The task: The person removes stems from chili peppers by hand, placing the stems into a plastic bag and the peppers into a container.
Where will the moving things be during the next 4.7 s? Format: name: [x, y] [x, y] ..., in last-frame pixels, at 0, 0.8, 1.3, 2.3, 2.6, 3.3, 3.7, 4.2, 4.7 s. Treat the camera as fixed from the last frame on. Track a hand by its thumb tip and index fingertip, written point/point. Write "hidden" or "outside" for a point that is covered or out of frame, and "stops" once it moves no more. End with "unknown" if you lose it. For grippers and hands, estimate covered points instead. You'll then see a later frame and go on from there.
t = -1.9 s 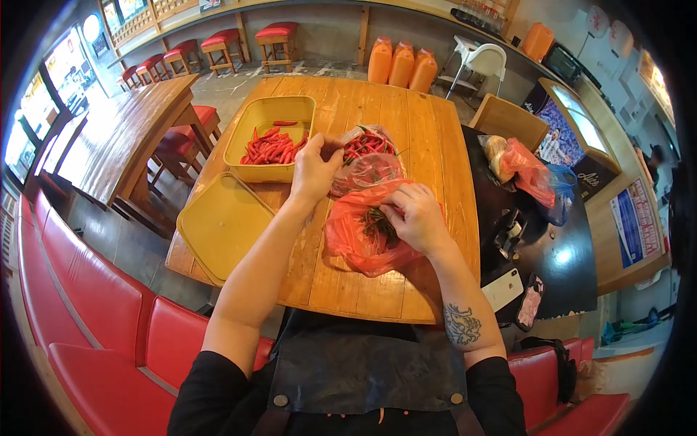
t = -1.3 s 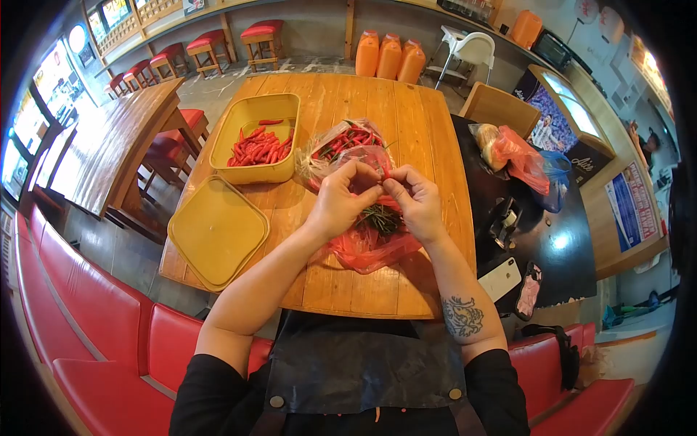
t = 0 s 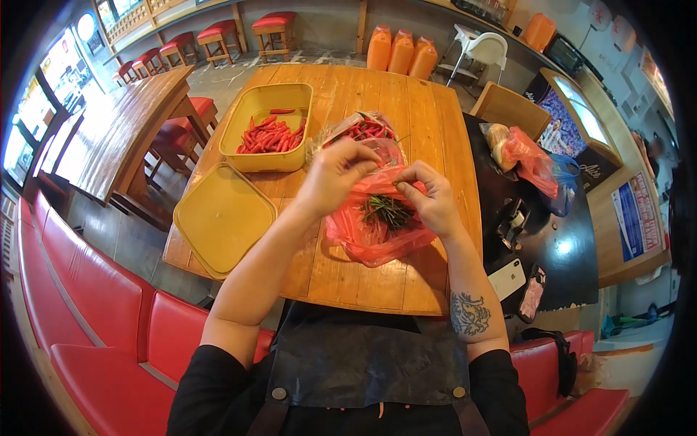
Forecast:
red chili pepper: hidden hidden hidden [383, 159] [388, 175] stops
left hand: [372, 167]/[374, 159] [345, 161]/[340, 153] [347, 168]/[342, 156] [366, 151]/[366, 153] [384, 176]/[387, 162] [385, 182]/[386, 170] stops
right hand: [397, 188]/[398, 183] [386, 199]/[388, 196] [382, 203]/[384, 200] [401, 174]/[406, 157] [395, 183]/[397, 172] [397, 181]/[402, 176] [397, 180]/[403, 178] [397, 179]/[403, 180] [397, 179]/[399, 176]

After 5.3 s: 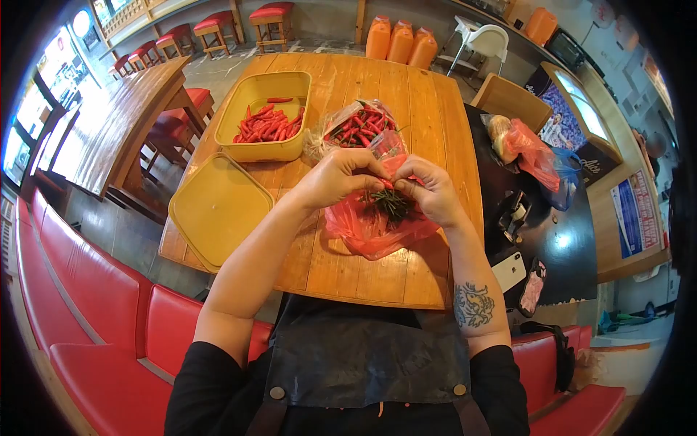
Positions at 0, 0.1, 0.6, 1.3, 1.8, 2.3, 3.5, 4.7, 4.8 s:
red chili pepper: [386, 183] [386, 184] [276, 102] hidden hidden hidden hidden hidden hidden
red chili pepper: hidden hidden hidden hidden [343, 124] [388, 159] [272, 101] hidden hidden
left hand: [380, 185]/[383, 179] [379, 186]/[382, 180] [289, 107]/[291, 93] [351, 144]/[351, 135] [349, 122]/[352, 120] [381, 152]/[378, 148] [274, 102]/[273, 96] [349, 146]/[349, 124] [350, 146]/[349, 125]
right hand: [393, 186]/[396, 184] [393, 186]/[396, 184] [391, 185]/[387, 181] [389, 189]/[384, 182] [390, 178]/[390, 168] [401, 163]/[402, 155] [407, 169]/[414, 173] [388, 182]/[389, 175] [388, 182]/[389, 175]

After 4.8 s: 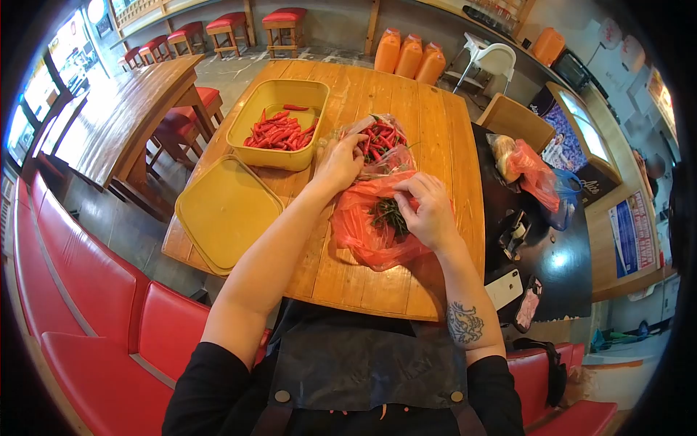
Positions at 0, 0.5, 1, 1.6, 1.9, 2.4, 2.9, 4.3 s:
red chili pepper: hidden [355, 144] [392, 172] [400, 181] [398, 184] [336, 128] hidden hidden
left hand: [362, 158]/[361, 138] [365, 145]/[359, 138] [400, 180]/[398, 171] [401, 182]/[395, 178] [405, 185]/[396, 178] [347, 130]/[341, 126] [364, 166]/[366, 154] [402, 190]/[398, 177]
right hand: [398, 197]/[400, 190] [401, 193]/[403, 185] [412, 184]/[413, 177] [414, 184]/[421, 186] [413, 185]/[423, 189] [436, 175]/[443, 181] [399, 205]/[400, 202] [411, 183]/[412, 179]

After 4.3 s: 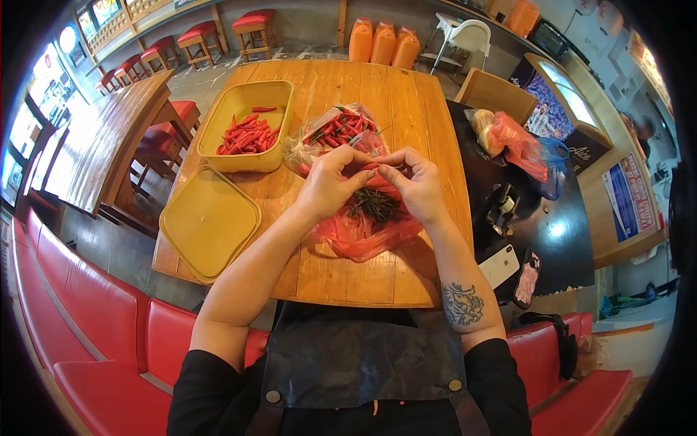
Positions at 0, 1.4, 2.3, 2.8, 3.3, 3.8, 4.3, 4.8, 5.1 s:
red chili pepper: [370, 167] [382, 151] [438, 57] [457, 43] [450, 43] [442, 53] [420, 63] [413, 81] [371, 98]
left hand: [372, 177]/[367, 164] [360, 186]/[358, 165] [363, 186]/[358, 166] [362, 186]/[358, 166] [360, 188]/[358, 166] [361, 189]/[358, 167] [360, 190]/[358, 167] [359, 189]/[358, 167] [336, 136]/[327, 119]
right hand: [380, 169]/[381, 165] [391, 160]/[389, 163] [443, 77]/[440, 74] [468, 67]/[466, 64] [456, 64]/[462, 72] [454, 63]/[458, 70] [436, 65]/[437, 79] [437, 64]/[435, 80] [384, 95]/[392, 99]

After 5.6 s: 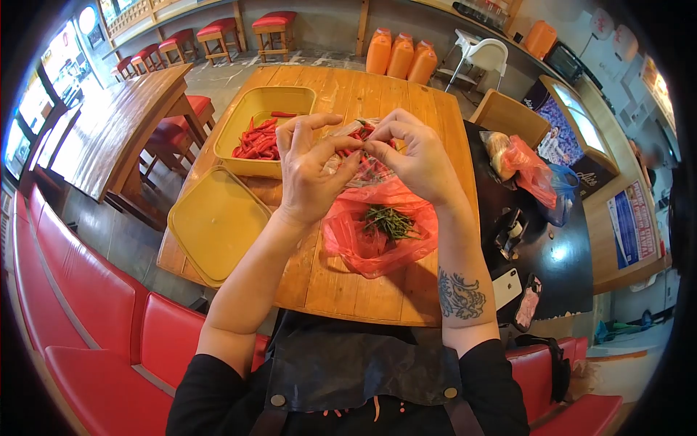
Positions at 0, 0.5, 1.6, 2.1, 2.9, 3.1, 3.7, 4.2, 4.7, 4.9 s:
red chili pepper: hidden hidden hidden hidden hidden hidden [353, 137] [372, 139] [393, 172] [396, 176]
clear plastic bag of chilies: [358, 153] [358, 153] [358, 153] [358, 153] [358, 153] [358, 153] [365, 154] [375, 159] [366, 157] [366, 157]
left hand: [353, 156]/[354, 142] [357, 161]/[356, 149] [357, 158]/[355, 160] [356, 162]/[355, 161] [350, 146]/[343, 140] [347, 169]/[346, 156] [352, 151]/[351, 139] [363, 143]/[370, 136] [397, 178]/[391, 171] [396, 184]/[390, 176]
right hand: [369, 146]/[373, 146] [373, 150]/[376, 151] [365, 160]/[373, 160] [369, 162]/[374, 161] [384, 221]/[382, 216] [386, 217]/[384, 213] [384, 205]/[384, 200] [396, 186]/[398, 177] [404, 182]/[406, 181] [408, 180]/[413, 183]

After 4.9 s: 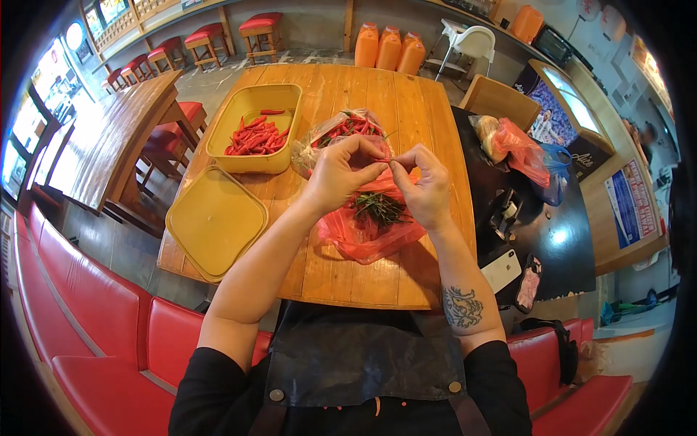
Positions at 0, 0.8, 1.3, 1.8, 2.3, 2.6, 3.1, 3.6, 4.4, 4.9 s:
red chili pepper: hidden hidden hidden hidden [366, 150] [377, 158] [380, 160] [334, 128] hidden hidden
clear plastic bag of chilies: [342, 138] [342, 138] [342, 138] [342, 138] [342, 138] [342, 138] [342, 138] [342, 138] [342, 138] [358, 138]
left hand: [382, 168]/[375, 161] [248, 114]/[249, 105] [341, 157]/[336, 150] [341, 165]/[339, 156] [374, 151]/[371, 145] [382, 157]/[378, 153] [382, 161]/[382, 159] [335, 127]/[337, 122] [328, 146]/[333, 138] [340, 112]/[329, 110]
right hand: [393, 163]/[397, 166] [384, 181]/[386, 179] [374, 186]/[374, 171] [373, 190]/[371, 176] [379, 168]/[384, 155] [386, 166]/[387, 161] [393, 163]/[394, 163] [389, 175]/[390, 173] [373, 198]/[378, 194] [375, 197]/[380, 192]

